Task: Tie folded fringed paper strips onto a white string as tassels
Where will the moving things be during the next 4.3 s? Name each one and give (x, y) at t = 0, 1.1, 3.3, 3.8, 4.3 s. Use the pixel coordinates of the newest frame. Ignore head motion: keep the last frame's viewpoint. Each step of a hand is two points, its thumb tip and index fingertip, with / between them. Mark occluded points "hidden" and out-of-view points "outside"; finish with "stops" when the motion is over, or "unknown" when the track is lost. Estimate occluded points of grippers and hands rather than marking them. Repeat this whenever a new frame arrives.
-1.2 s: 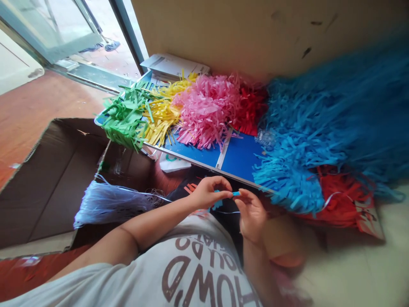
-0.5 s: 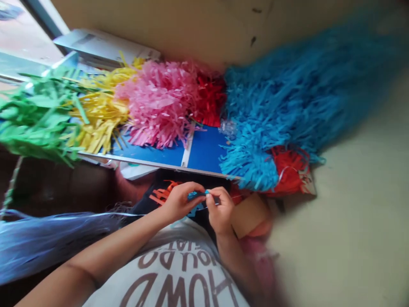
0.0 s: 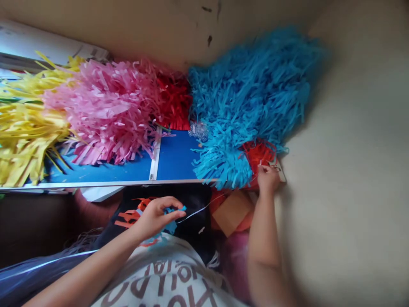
blue paper tassel: (171, 221) (159, 231) (155, 203) stops
left hand: (183, 211)/(180, 212) (168, 206)/(169, 203) (165, 99)/(168, 98) unknown
right hand: (263, 164)/(263, 167) (182, 207)/(183, 199) (176, 111)/(173, 109) (180, 96)/(181, 101) (174, 93)/(176, 99)

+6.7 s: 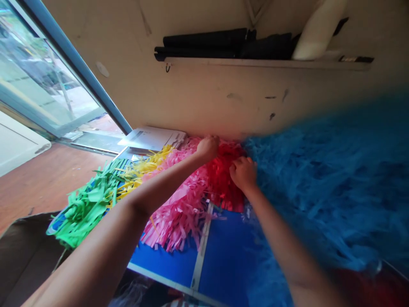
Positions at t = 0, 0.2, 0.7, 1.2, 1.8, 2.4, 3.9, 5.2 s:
red fringed paper strip: (224, 154) (223, 153) (217, 150) (210, 229) (209, 248) (238, 254) (235, 264) (230, 260)
left hand: (217, 147)/(217, 144) (212, 138)/(215, 137) (204, 155)/(205, 151) (183, 217)/(192, 209) (194, 261)/(199, 255) (227, 276)/(232, 265) (222, 279)/(227, 273) (218, 274)/(226, 268)
right hand: (229, 164)/(228, 161) (218, 173)/(226, 166) (225, 205)/(215, 187) (183, 264)/(180, 250) (179, 240)/(183, 227) outside/(263, 304) outside/(271, 296) (232, 298)/(225, 285)

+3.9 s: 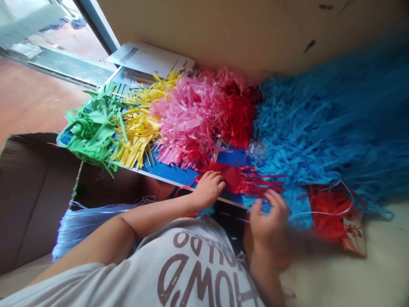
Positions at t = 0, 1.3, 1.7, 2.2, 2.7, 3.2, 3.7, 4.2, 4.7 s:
red fringed paper strip: (233, 179) (232, 175) (226, 172) (230, 173) (230, 174) (229, 174) (231, 173) (230, 169) (229, 174)
left hand: (223, 187)/(225, 185) (220, 183)/(226, 181) (210, 167)/(214, 163) (222, 181)/(223, 182) (223, 166)/(217, 167) (222, 165)/(216, 167) (224, 170)/(223, 171) (222, 167)/(223, 169) (224, 175)/(225, 177)
right hand: (255, 198)/(261, 189) (232, 193)/(228, 186) (238, 177)/(237, 180) (237, 186)/(235, 186) (240, 175)/(242, 180) (239, 172)/(243, 179) (233, 181)/(232, 179) (235, 175)/(235, 173) (236, 177)/(233, 178)

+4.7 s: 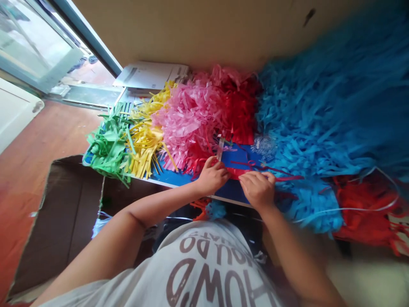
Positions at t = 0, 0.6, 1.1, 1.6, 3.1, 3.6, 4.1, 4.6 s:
left hand: (229, 176)/(231, 177) (221, 168)/(217, 171) (220, 168)/(217, 167) (227, 172)/(225, 172) (229, 170)/(226, 168) (223, 171)/(225, 170) (224, 168)/(220, 168) (228, 173)/(227, 173)
right hand: (242, 176)/(240, 179) (243, 170)/(248, 178) (242, 167)/(249, 174) (239, 170)/(239, 173) (241, 166)/(241, 170) (244, 170)/(241, 173) (244, 171)/(247, 174) (243, 171)/(238, 171)

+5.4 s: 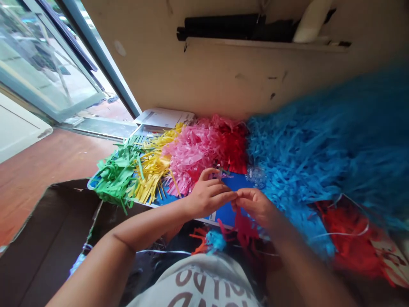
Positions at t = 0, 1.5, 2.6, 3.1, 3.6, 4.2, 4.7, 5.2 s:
red fringed paper strip: (239, 213) (219, 212) (232, 209) (232, 210) (230, 212) (225, 227) (232, 224) (229, 225)
white string: (332, 234) (332, 234) (332, 234) (332, 234) (332, 234) (332, 234) (318, 231) (321, 234)
left hand: (231, 196)/(237, 196) (229, 190)/(226, 195) (236, 205)/(237, 206) (236, 205)/(237, 207) (238, 208)/(238, 209) (242, 212)/(239, 214) (246, 209)/(245, 213) (244, 209)/(242, 212)
right hand: (237, 196)/(234, 203) (259, 183)/(259, 182) (241, 206)/(242, 204) (242, 206)/(241, 205) (244, 209)/(243, 211) (290, 201)/(289, 201) (358, 193)/(354, 192) (363, 192)/(360, 193)

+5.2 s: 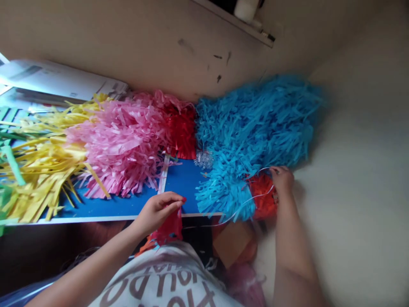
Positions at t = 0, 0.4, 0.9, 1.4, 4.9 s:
white string: (249, 201) (195, 195) (183, 198) (182, 199) hidden
left hand: (186, 202)/(185, 204) (183, 198)/(180, 198) (169, 194)/(168, 195) (174, 198)/(173, 198) (130, 73)/(127, 71)
right hand: (271, 166)/(270, 167) (204, 200)/(204, 201) (189, 204)/(190, 207) (187, 204)/(188, 207) unknown

